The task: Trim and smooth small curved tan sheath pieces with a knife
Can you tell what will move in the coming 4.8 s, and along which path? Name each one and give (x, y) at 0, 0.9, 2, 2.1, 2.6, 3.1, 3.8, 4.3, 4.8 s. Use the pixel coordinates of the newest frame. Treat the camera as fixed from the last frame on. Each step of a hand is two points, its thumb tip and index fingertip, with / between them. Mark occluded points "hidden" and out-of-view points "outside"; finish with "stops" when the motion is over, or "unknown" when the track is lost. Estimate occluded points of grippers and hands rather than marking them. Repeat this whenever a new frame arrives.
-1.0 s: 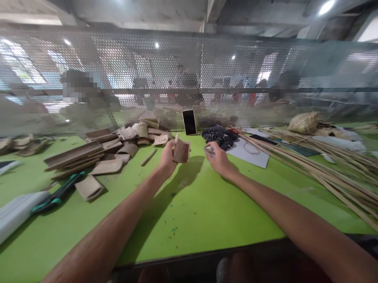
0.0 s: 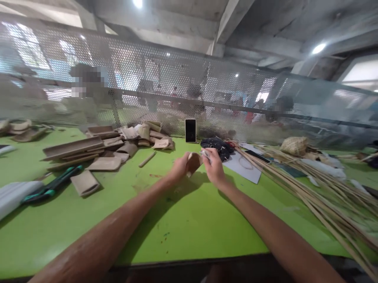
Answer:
small curved tan bamboo piece: (194, 163) hidden (192, 160) (191, 162) (189, 162) (190, 162) (190, 161) (186, 160) (187, 161)
folded pale gray sandpaper: (206, 156) (197, 150) (196, 150) (192, 151) (191, 152) (194, 151) (196, 152) (193, 156) (195, 150)
right hand: (204, 154)/(199, 149) (197, 148)/(192, 146) (195, 151)/(189, 148) (193, 151)/(185, 147) (193, 151)/(183, 147) (194, 151)/(187, 145) (197, 154)/(192, 147) (191, 159)/(192, 151) (196, 152)/(190, 147)

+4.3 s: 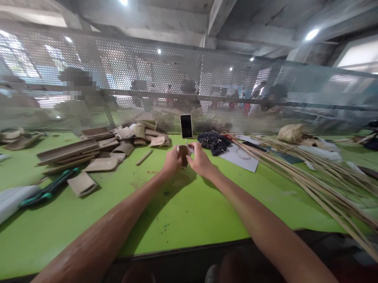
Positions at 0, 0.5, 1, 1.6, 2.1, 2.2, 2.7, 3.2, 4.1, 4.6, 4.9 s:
folded pale gray sandpaper: (190, 150) (191, 143) (194, 143) (194, 145) (189, 145) (190, 145) (186, 146) (189, 145) (192, 144) (185, 144) (186, 144)
right hand: (188, 153)/(188, 145) (192, 146)/(186, 142) (194, 147)/(189, 147) (194, 146)/(192, 150) (193, 148)/(191, 147) stops

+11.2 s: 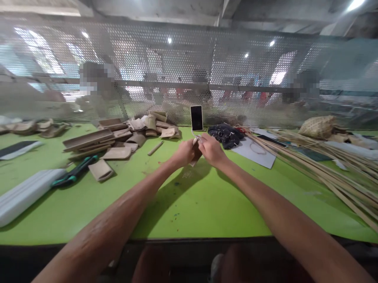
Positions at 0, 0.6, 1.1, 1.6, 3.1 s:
right hand: (199, 142)/(195, 143) (199, 144)/(197, 148) (205, 140)/(201, 135) (204, 138)/(204, 146) (201, 143)/(201, 147)

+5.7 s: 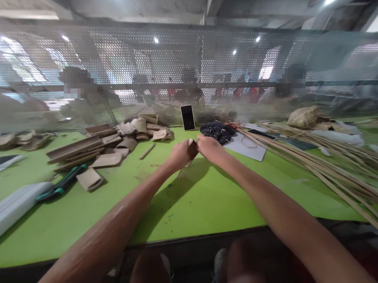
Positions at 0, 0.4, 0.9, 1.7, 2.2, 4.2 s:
folded pale gray sandpaper: (198, 142) (197, 142) (190, 141) (195, 140) (200, 138) (188, 143)

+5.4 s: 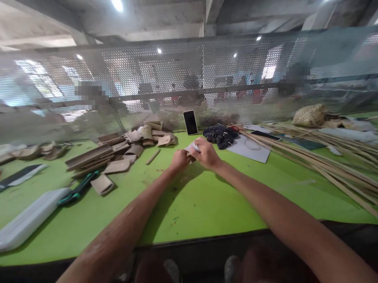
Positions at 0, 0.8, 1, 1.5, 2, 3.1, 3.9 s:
left hand: (190, 155)/(189, 160) (191, 152)/(190, 157) (191, 156)/(192, 156) (190, 156)/(193, 154) (190, 153)/(190, 157) (192, 151)/(192, 152) (191, 156)/(192, 157)
right hand: (188, 147)/(193, 154) (189, 142)/(191, 149) (194, 140)/(198, 150) (195, 138)/(198, 150) (189, 149)/(186, 152) (190, 144)/(188, 149) (193, 141)/(198, 150)

